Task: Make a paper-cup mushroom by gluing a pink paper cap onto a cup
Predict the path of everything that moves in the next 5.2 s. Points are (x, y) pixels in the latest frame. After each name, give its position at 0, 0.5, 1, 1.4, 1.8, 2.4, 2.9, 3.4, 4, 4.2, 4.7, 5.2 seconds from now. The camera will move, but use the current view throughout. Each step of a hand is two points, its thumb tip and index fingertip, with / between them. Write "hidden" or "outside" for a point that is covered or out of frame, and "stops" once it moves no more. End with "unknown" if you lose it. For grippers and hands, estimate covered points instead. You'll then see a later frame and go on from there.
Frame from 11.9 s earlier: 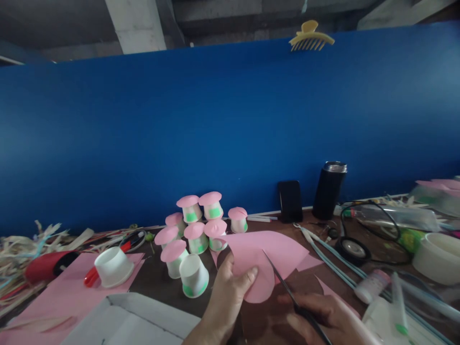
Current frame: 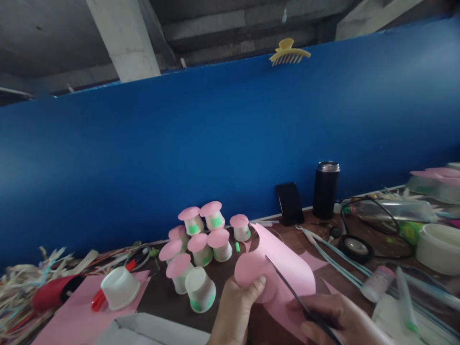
pink paper circle: (256, 274) (254, 279) (257, 282) (257, 282) (257, 282) (256, 282) (256, 283) (262, 289) (262, 289) (261, 288) (260, 287) (258, 284)
pink paper sheet with cut edges: (290, 274) (285, 274) (291, 273) (293, 275) (292, 275) (290, 275) (282, 290) (286, 295) stops
left hand: (265, 272)/(263, 270) (260, 265)/(258, 265) (265, 269)/(259, 265) (263, 271)/(260, 266) (263, 272)/(261, 265) (263, 272)/(261, 266) (262, 272)/(261, 267) (272, 278)/(270, 279) (270, 278)/(270, 279) (270, 278)/(269, 280) (268, 277)/(269, 286) (265, 274)/(267, 282)

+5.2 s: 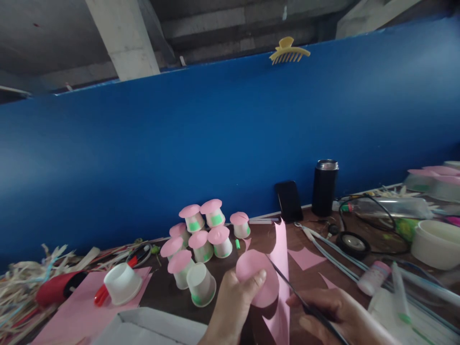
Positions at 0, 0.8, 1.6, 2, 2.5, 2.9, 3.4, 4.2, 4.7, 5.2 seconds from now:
pink paper sheet with cut edges: (282, 287) (276, 282) (295, 261) (296, 261) (295, 261) (296, 260) (298, 261) (299, 262) (297, 283) (297, 283)
left hand: (265, 268)/(267, 276) (258, 260)/(258, 262) (264, 266)/(262, 267) (265, 266)/(263, 269) (265, 263)/(264, 267) (267, 265)/(267, 268) (270, 267)/(270, 269) (265, 268)/(269, 270) (267, 269)/(271, 271) (272, 279)/(273, 279)
right hand: (293, 315)/(307, 336) (288, 320)/(297, 333) (291, 319)/(298, 331) (290, 317)/(297, 331) (290, 315)/(298, 331) (288, 317)/(293, 327) (291, 320)/(297, 329) (292, 317)/(295, 325) (295, 311)/(289, 306) unknown

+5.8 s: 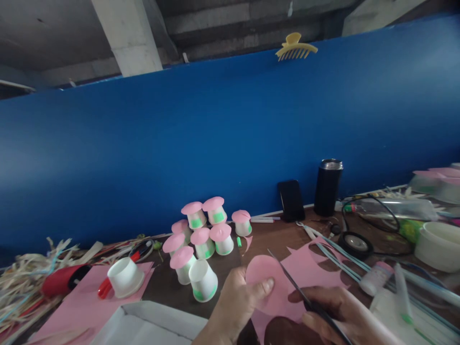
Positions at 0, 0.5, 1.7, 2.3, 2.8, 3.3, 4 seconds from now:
left hand: (277, 279)/(276, 281) (276, 278)/(277, 280) (276, 280)/(274, 284) (274, 278)/(272, 286) (274, 277)/(273, 281) (270, 272)/(269, 276) (269, 272)/(269, 279)

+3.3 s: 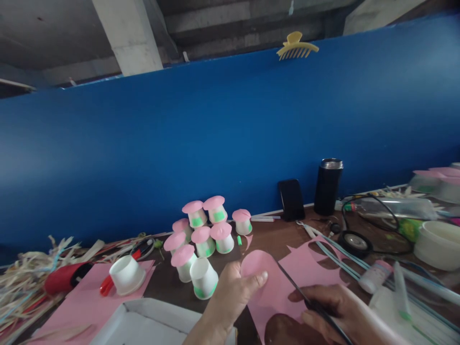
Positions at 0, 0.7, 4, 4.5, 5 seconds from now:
black-handled scissors: (305, 299) (305, 299) hidden hidden (311, 274)
pink paper circle: (262, 277) (261, 277) (251, 258) (252, 258) (280, 281)
left hand: (270, 270)/(269, 274) (270, 270)/(269, 277) (252, 261)/(252, 262) (255, 262)/(256, 264) (288, 289)/(284, 276)

